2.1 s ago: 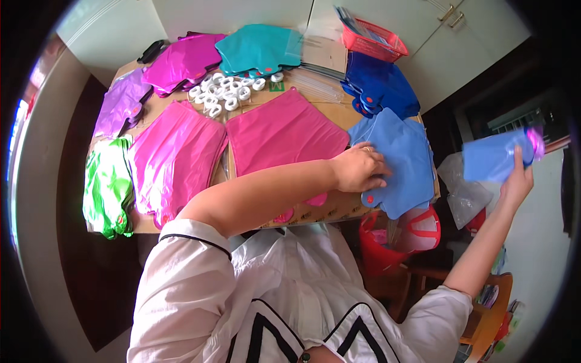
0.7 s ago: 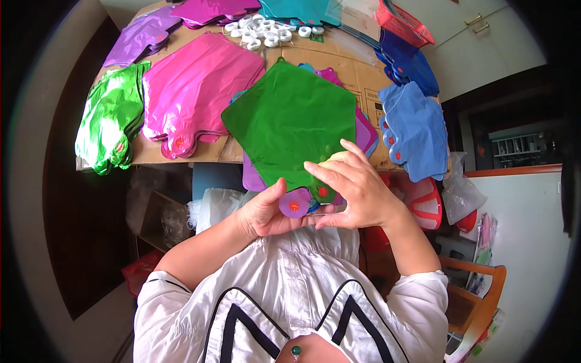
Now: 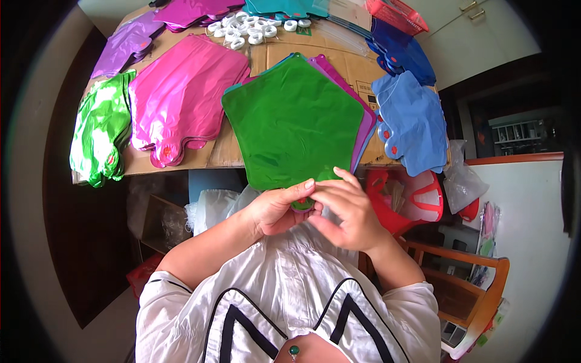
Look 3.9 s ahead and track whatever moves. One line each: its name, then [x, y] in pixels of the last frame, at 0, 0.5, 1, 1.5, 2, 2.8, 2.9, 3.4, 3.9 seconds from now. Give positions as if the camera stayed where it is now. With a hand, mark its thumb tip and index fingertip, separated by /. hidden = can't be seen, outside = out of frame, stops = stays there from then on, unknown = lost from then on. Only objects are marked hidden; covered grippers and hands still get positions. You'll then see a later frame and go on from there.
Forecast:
stack of multicolored foil balloons with green and pink outer sheets: [296, 125] [312, 142] [310, 140] [297, 131] [298, 131] [308, 129] [308, 127] stops
left hand: [307, 180]/[318, 190] [309, 209]/[321, 205] [310, 202]/[311, 210] [317, 189]/[326, 195] [322, 188]/[329, 196] [325, 184]/[328, 194] [323, 181]/[325, 189] [303, 182]/[320, 185] [323, 179]/[327, 186]
right hand: [315, 215]/[313, 194] [345, 173]/[339, 157] [353, 152]/[350, 137] [274, 52]/[312, 57] [306, 61]/[316, 58] [303, 59]/[318, 60] [301, 60]/[307, 63] [322, 65]/[313, 64] [314, 57]/[323, 58]

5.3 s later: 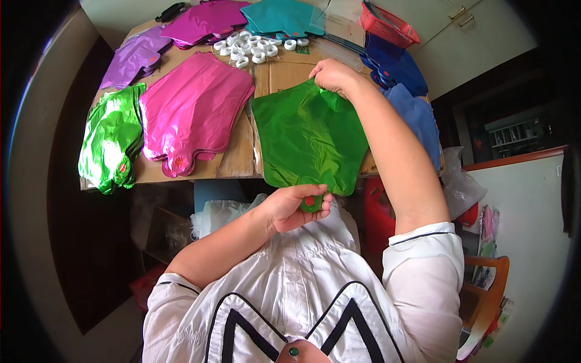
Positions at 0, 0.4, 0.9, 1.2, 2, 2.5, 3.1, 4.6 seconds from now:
stack of multicolored foil balloons with green and pink outer sheets: [310, 138] [306, 136] [304, 135] [305, 132] [313, 124] [317, 136] [322, 133] [316, 137]
left hand: [321, 185]/[325, 189] [318, 179]/[320, 186] [317, 182]/[320, 190] [318, 177]/[320, 185] [323, 178]/[323, 189] [318, 177]/[317, 188] [320, 179]/[317, 187] [294, 164]/[303, 104]
right hand: [317, 78]/[316, 85] [311, 74]/[309, 82] [313, 72]/[304, 73] [313, 72]/[304, 71] [276, 94]/[266, 93] [320, 113]/[313, 109] [321, 109]/[320, 107] [317, 119]/[314, 114]

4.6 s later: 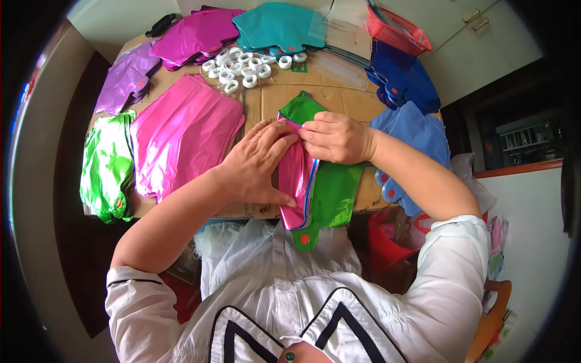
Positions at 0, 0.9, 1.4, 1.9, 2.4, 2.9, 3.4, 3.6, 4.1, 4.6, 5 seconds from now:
stack of multicolored foil balloons with green and pink outer sheets: [314, 171] [317, 171] [302, 168] [304, 159] [305, 164] [304, 166] [306, 166] [303, 154] [311, 188] [291, 268] [295, 238]
left hand: [291, 200]/[299, 134] [291, 211]/[302, 136] [292, 203]/[296, 124] [293, 206]/[297, 124] [293, 210]/[304, 143] [294, 214]/[303, 143] [298, 207]/[294, 124] [287, 163]/[275, 129] [299, 207]/[306, 200] [239, 243]/[300, 199] [283, 227]/[299, 206]
right hand: [316, 149]/[313, 143] [351, 198]/[342, 214] [307, 169]/[318, 156] [297, 180]/[307, 161] [321, 151]/[320, 137] [312, 252]/[319, 211] [316, 152]/[325, 150] [318, 163]/[317, 160] [321, 206]/[309, 212] [342, 228]/[333, 251] [350, 210]/[348, 166]

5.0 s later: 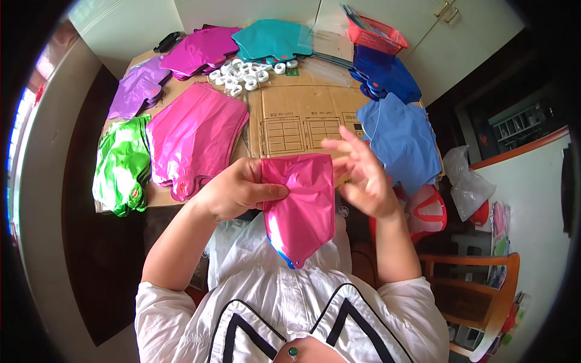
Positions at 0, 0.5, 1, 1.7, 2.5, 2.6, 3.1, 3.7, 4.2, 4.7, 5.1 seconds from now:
stack of multicolored foil balloons with green and pink outer sheets: [299, 204] [308, 195] [306, 166] [302, 177] [293, 178] [293, 177] [295, 170] [295, 169] [294, 171] [296, 159] [300, 155]
left hand: [287, 193]/[300, 178] [273, 184]/[283, 160] [282, 168]/[296, 163] [295, 239]/[312, 218] [289, 239]/[308, 222] [278, 238]/[304, 220] [306, 230]/[312, 226] [309, 223]/[316, 219] [296, 232]/[313, 216] [313, 200]/[318, 204] [313, 202]/[313, 208]
right hand: [343, 177]/[337, 137] [327, 198]/[318, 181] [330, 197]/[308, 164] [319, 133]/[314, 134] [332, 139]/[313, 130] [333, 141]/[313, 130] [325, 133]/[312, 122] [291, 103]/[301, 103] [285, 103]/[296, 109] [296, 101]/[290, 98] [305, 96]/[292, 94]

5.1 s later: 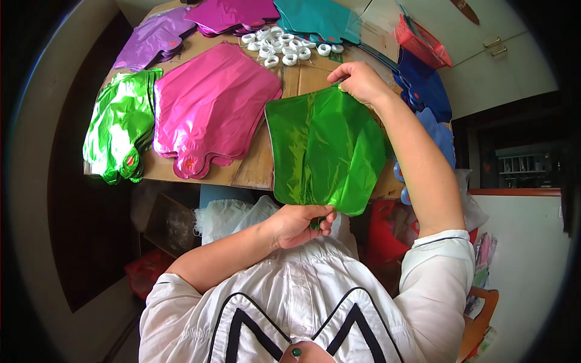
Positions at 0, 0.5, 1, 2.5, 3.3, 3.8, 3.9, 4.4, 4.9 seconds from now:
stack of multicolored foil balloons with green and pink outer sheets: [326, 150] [321, 153] [326, 150] [342, 152] [329, 155] [328, 153] [330, 152] [335, 157] [342, 154]
left hand: [331, 204]/[330, 211] [324, 205]/[338, 211] [328, 202]/[332, 211] [330, 199]/[327, 208] [330, 201]/[330, 211] [325, 187]/[332, 199] [325, 186]/[333, 200] [325, 187]/[332, 200] [325, 194]/[330, 202]
right hand: [343, 87]/[330, 81] [342, 89]/[329, 85] [339, 85]/[331, 80] [351, 139]/[347, 134] [298, 112]/[288, 105] [296, 110]/[288, 106] [293, 108]/[285, 106] [322, 108]/[321, 105] [354, 135]/[349, 130]

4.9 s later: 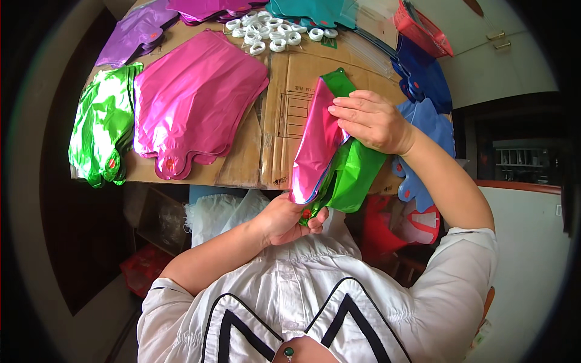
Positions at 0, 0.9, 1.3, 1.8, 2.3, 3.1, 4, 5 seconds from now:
stack of multicolored foil balloons with green and pink outer sheets: [336, 148] [317, 150] [317, 148] [315, 147] [317, 146] [329, 148] stops
left hand: [317, 191]/[323, 200] [314, 185]/[324, 200] [320, 192]/[324, 203] [323, 194]/[326, 198] [319, 185]/[325, 198] [319, 187]/[325, 194] [316, 189]/[320, 199] [305, 139]/[313, 121]
right hand: [349, 128]/[344, 121] [280, 91]/[271, 92] [272, 91]/[259, 88] [267, 98]/[261, 93] [272, 98]/[259, 93] [345, 128]/[338, 124] [343, 121]/[337, 119] [336, 122]/[328, 118]

